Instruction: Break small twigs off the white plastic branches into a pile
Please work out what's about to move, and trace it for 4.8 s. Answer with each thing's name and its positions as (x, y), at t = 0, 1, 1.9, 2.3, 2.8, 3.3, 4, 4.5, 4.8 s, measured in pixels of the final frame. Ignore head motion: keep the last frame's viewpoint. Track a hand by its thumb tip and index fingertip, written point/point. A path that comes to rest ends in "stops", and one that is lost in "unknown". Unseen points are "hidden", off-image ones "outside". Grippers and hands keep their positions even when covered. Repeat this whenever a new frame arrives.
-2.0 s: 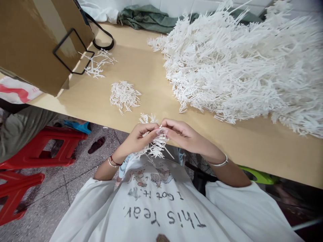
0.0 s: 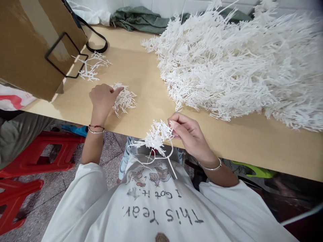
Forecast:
white plastic branch: (158, 140) (159, 141) (160, 151) (157, 150) (155, 151) (156, 151) (155, 138) (154, 140) (154, 141)
left hand: (120, 86)/(114, 97) (163, 129)/(155, 137) (157, 131)/(149, 144) (152, 130)/(145, 145) (150, 136)/(144, 150) (142, 128)/(142, 144) (129, 90)/(128, 93) (156, 130)/(153, 135) (154, 127)/(146, 138)
right hand: (170, 122)/(172, 131) (163, 121)/(166, 129) (165, 133)/(169, 141) (167, 131)/(167, 140) (163, 139)/(167, 147) (163, 142)/(169, 150) (162, 131)/(167, 136) (157, 134)/(162, 136) (156, 135)/(165, 139)

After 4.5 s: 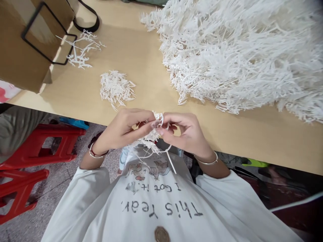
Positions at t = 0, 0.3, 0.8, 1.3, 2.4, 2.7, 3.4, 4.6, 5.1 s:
white plastic branch: (153, 138) (153, 140) (156, 145) (154, 156) (154, 158) (167, 157) (155, 132) (151, 136) (147, 142)
left hand: (156, 128)/(153, 133) (153, 125)/(144, 136) (157, 134)/(150, 141) (153, 134)/(149, 145) (155, 146)/(143, 154) (131, 129)/(122, 144) (123, 82)/(115, 86) (149, 123)/(140, 136) (144, 123)/(137, 138)
right hand: (157, 132)/(162, 134) (155, 133)/(166, 137) (156, 134)/(168, 137) (157, 139)/(163, 142) (153, 150)/(162, 153) (160, 149)/(166, 156) (165, 121)/(166, 126) (149, 134)/(154, 135) (147, 135)/(155, 141)

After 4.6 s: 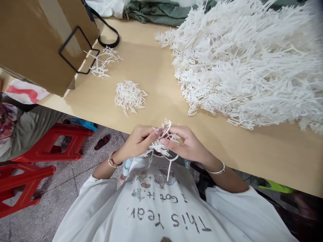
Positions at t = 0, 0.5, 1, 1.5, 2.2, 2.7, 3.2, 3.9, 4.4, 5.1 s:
white plastic branch: (161, 145) (158, 150) (160, 155) (172, 139) (174, 137) (175, 136) (171, 144) (166, 152) (166, 154) (165, 145)
left hand: (160, 132)/(150, 143) (156, 131)/(148, 145) (154, 129)/(147, 146) (139, 89)/(131, 99) (174, 138)/(166, 136) (169, 135)/(162, 136) (162, 134)/(157, 144) (157, 136)/(152, 147) (155, 132)/(145, 145) (136, 91)/(128, 103)
right hand: (160, 143)/(164, 144) (158, 143)/(165, 150) (164, 141)/(169, 154) (187, 116)/(185, 128) (173, 115)/(179, 130) (180, 124)/(180, 136) (166, 143)/(163, 140) (163, 143)/(163, 150) (165, 141)/(170, 150) (166, 126)/(171, 133)

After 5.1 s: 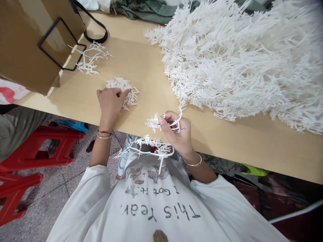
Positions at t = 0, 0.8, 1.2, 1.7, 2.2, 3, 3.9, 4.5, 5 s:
white plastic branch: (158, 139) (159, 141) (158, 145) (159, 148) (160, 140) (163, 133) (163, 136) (163, 145) (161, 141)
left hand: (128, 88)/(120, 101) (154, 121)/(148, 134) (153, 125)/(144, 137) (149, 123)/(147, 137) (129, 97)/(130, 111) (128, 87)/(118, 84) (161, 126)/(161, 125) (166, 135)/(157, 138) (158, 124)/(158, 137)
right hand: (158, 121)/(163, 128) (156, 121)/(161, 130) (154, 136)/(153, 136) (155, 133)/(156, 138) (168, 120)/(167, 128) (175, 120)/(174, 120) (196, 113)/(186, 104) (163, 135)/(167, 140) (162, 124)/(165, 132)

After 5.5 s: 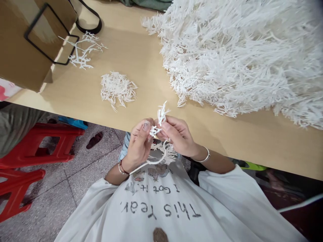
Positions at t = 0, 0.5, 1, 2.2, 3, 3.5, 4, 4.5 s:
white plastic branch: (161, 140) (162, 140) (160, 140) (153, 130) (155, 130) (155, 137) (153, 138) (156, 151)
small white plastic twig: (154, 131) (154, 128) (136, 120) hidden hidden hidden hidden hidden
left hand: (148, 122)/(147, 136) (150, 120)/(147, 135) (129, 114)/(135, 131) (125, 93)/(121, 103) (130, 87)/(128, 77) (154, 124)/(156, 114) (151, 119)/(150, 130) (151, 126)/(137, 144)
right hand: (163, 124)/(164, 136) (164, 123)/(166, 136) (169, 120)/(168, 134) (157, 106)/(160, 118) (155, 111)/(158, 124) (155, 119)/(161, 133) (155, 120)/(156, 134) (160, 126)/(169, 143)

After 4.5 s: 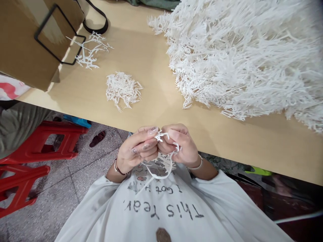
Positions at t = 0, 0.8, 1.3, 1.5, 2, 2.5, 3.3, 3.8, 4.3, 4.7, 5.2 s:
white plastic branch: (163, 155) (173, 167) (165, 147) (165, 141) (167, 133) (169, 134) (170, 136) (166, 139) (169, 134) (170, 134) (163, 130)
small white plastic twig: (159, 136) (148, 139) (158, 138) (146, 111) hidden hidden hidden hidden hidden hidden hidden
left hand: (158, 128)/(143, 146) (141, 132)/(144, 148) (163, 144)/(157, 148) (150, 112)/(145, 120) (131, 85)/(124, 100) (126, 88)/(124, 94) (158, 140)/(161, 132) (159, 124)/(169, 127) (147, 103)/(162, 108) (145, 105)/(164, 102) (143, 115)/(149, 121)
right hand: (168, 129)/(176, 146) (184, 130)/(191, 147) (182, 122)/(178, 142) (182, 112)/(175, 129) (183, 104)/(175, 114) (202, 101)/(194, 111) (207, 89)/(197, 106) (209, 88)/(187, 100) (224, 119)/(197, 111) (187, 130)/(182, 131) (190, 104)/(188, 112)

